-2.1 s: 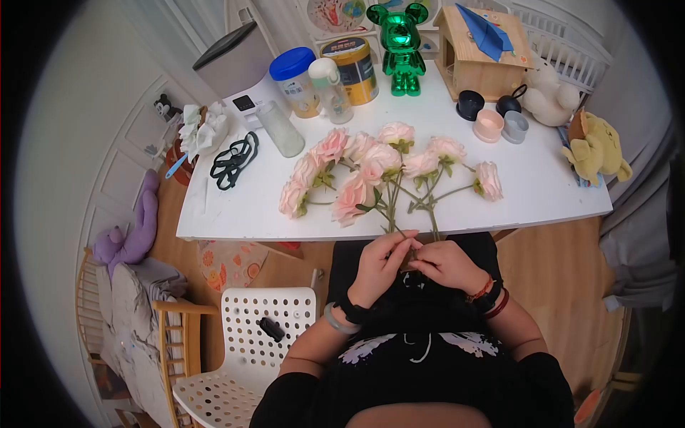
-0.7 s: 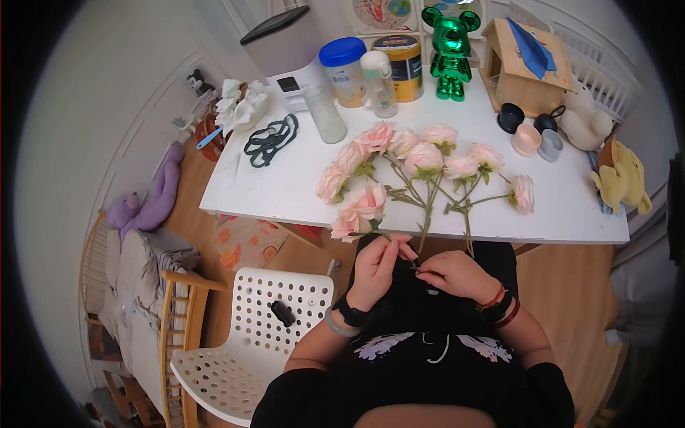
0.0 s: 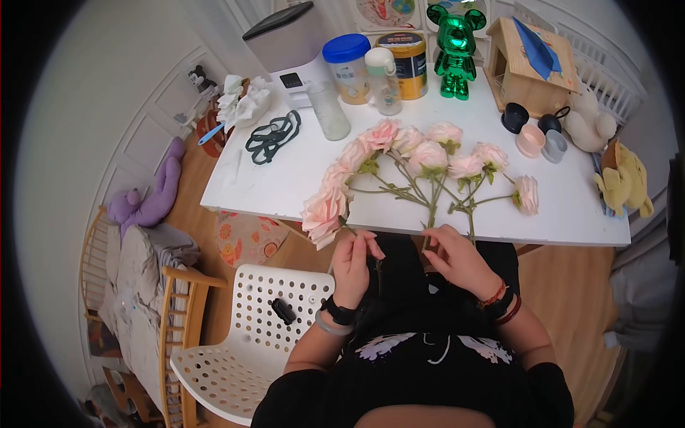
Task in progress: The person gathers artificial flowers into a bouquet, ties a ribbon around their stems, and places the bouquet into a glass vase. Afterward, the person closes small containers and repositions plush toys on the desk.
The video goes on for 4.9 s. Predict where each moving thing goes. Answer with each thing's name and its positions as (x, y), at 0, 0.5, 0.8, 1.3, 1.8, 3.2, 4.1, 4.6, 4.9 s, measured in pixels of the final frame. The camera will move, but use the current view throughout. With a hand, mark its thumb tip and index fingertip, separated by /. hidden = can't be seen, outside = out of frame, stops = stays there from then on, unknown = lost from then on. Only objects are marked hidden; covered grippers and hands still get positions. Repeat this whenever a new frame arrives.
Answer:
bunch of pink artificial flowers: (326, 216) (345, 212) (354, 211) (357, 212) (361, 213) (393, 253) (421, 257) (432, 248) (431, 246)
pink artificial flower: (428, 162) (428, 162) (429, 160) (430, 162) (429, 161) (410, 228) hidden hidden hidden
right hand: (428, 257)/(426, 235) (426, 225)/(429, 208) (429, 222)/(431, 208) (435, 228)/(442, 219) (443, 227)/(451, 204) (426, 271)/(425, 255) (421, 275)/(420, 248) (434, 263)/(436, 245) (441, 258)/(443, 240)

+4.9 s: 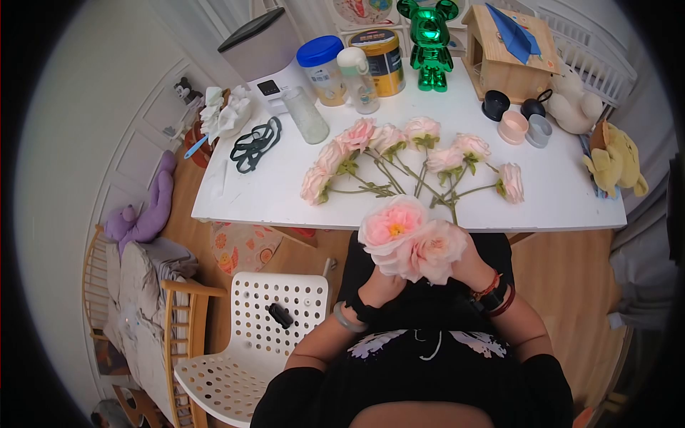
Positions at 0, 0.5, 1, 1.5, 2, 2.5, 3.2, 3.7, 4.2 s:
bunch of pink artificial flowers: (412, 242) (409, 239) (412, 239) (404, 241) (390, 230) (383, 230) (367, 226) (394, 237) (400, 246)
pink artificial flower: (444, 163) (444, 163) (444, 163) (444, 163) (456, 149) (452, 144) (401, 197) (424, 197) hidden
left hand: (415, 262)/(419, 239) (415, 257)/(408, 232) (413, 258)/(417, 238) (410, 261)/(412, 236) (405, 259)/(405, 238) (405, 255)/(402, 236) (390, 237)/(404, 238) (408, 261)/(406, 249) unknown
right hand: (422, 254)/(423, 235) (428, 255)/(426, 233) (420, 258)/(419, 238) (454, 214)/(463, 209) (467, 203)/(470, 202) (465, 206)/(469, 204) (432, 252)/(437, 244) (424, 261)/(422, 246) (426, 259)/(420, 245)

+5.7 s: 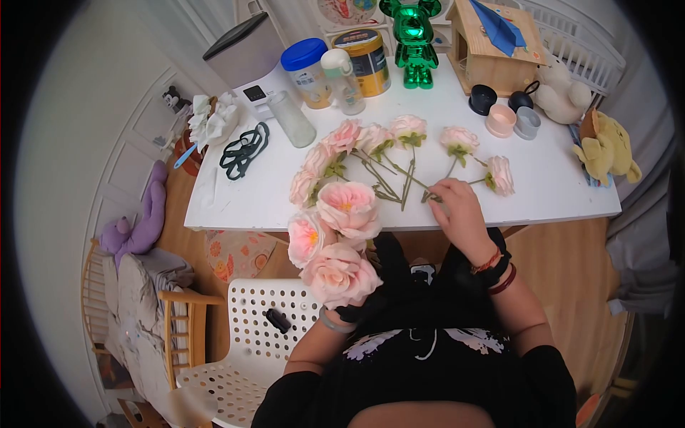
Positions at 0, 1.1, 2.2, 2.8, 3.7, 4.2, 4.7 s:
bunch of pink artificial flowers: (336, 244) (357, 234) (352, 235) (366, 238) (340, 242) (349, 240) (357, 244)
pink artificial flower: (408, 129) (404, 127) (399, 225) (385, 236) hidden hidden hidden
pink artificial flower: (374, 140) (374, 140) (374, 140) (374, 140) (374, 140) (375, 139) (415, 108)
left hand: (348, 246)/(356, 249) (379, 246)/(371, 245) (374, 249)/(359, 230) (380, 251)/(372, 234) (363, 248)/(367, 235) (369, 254)/(379, 255) (376, 260)/(353, 237)
right hand: (435, 203)/(434, 190) (411, 181)/(417, 178) (412, 258)/(410, 247) (408, 262)/(404, 249) (414, 229)/(411, 217) (418, 181)/(419, 177) (448, 169)/(449, 167)

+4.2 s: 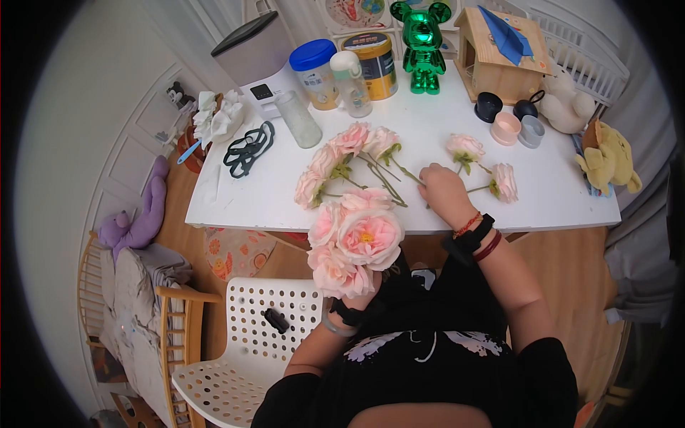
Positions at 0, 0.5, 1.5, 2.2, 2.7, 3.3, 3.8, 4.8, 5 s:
bunch of pink artificial flowers: (353, 242) (361, 246) (379, 254) (352, 250) (384, 261) (389, 269) (389, 270) (403, 280) (402, 283)
pink artificial flower: (382, 142) (424, 113) (437, 229) hidden hidden hidden hidden hidden hidden
pink artificial flower: (351, 138) (351, 138) (351, 138) (351, 138) (371, 138) (359, 214) (361, 220) hidden hidden
left hand: (373, 257)/(383, 258) (379, 263)/(357, 239) (385, 251)/(387, 248) (371, 248)/(374, 244) (373, 248)/(375, 243) (371, 252)/(372, 245) (375, 256)/(376, 248) (381, 262)/(380, 252) (384, 257)/(382, 246)
right hand: (423, 186)/(424, 181) (453, 175)/(454, 173) (415, 264)/(404, 247) (410, 194)/(411, 185) (404, 172)/(407, 172) (410, 271)/(397, 247) (413, 263)/(409, 255) (414, 266)/(405, 246) (410, 274)/(395, 253)

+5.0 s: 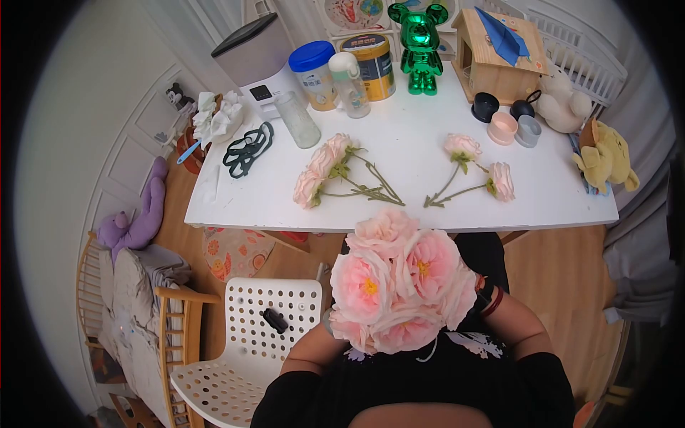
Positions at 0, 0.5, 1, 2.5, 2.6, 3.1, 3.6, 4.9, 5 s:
bunch of pink artificial flowers: (400, 280) (386, 278) (364, 270) (387, 270) (385, 272) (371, 264) (376, 273) (381, 227) (387, 230)
pink artificial flower: (501, 182) (501, 182) (504, 166) (437, 244) (435, 245) hidden hidden hidden hidden
pink artificial flower: (462, 149) (462, 149) (462, 149) (462, 149) (462, 149) (462, 149) (460, 145) (422, 253) (429, 253)
left hand: (382, 255)/(380, 244) (373, 258)/(372, 246) (381, 246)/(379, 233) (383, 256)/(378, 239) (382, 259)/(377, 242) (380, 245)/(375, 226) (376, 260)/(371, 241) (408, 239)/(403, 216) (411, 243)/(405, 219)
right hand: (407, 272)/(393, 251) (463, 197)/(468, 184) (488, 193)/(491, 192) (415, 278)/(412, 252) (413, 279)/(411, 254) (443, 222)/(443, 212) (450, 168)/(463, 170) (404, 269)/(412, 234) (411, 259)/(412, 232)

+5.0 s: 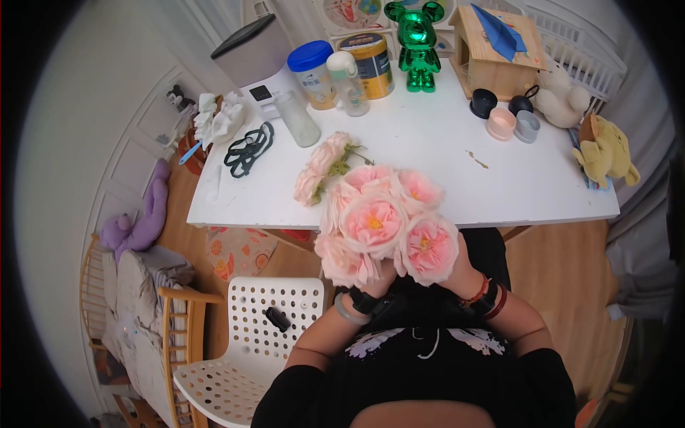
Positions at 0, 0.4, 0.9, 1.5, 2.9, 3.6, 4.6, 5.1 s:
bunch of pink artificial flowers: (385, 226) (389, 242) (393, 240) (376, 220) (409, 276) (417, 275) (301, 237) (300, 217)
left hand: (410, 238)/(403, 215) (408, 252)/(401, 225) (408, 263)/(402, 233) unknown
right hand: (409, 254)/(410, 227) (419, 256)/(410, 240) (420, 251)/(409, 237) (401, 248)/(395, 216) (437, 243)/(411, 225) (443, 239)/(423, 217) (359, 185)/(360, 178) (362, 166)/(365, 163)

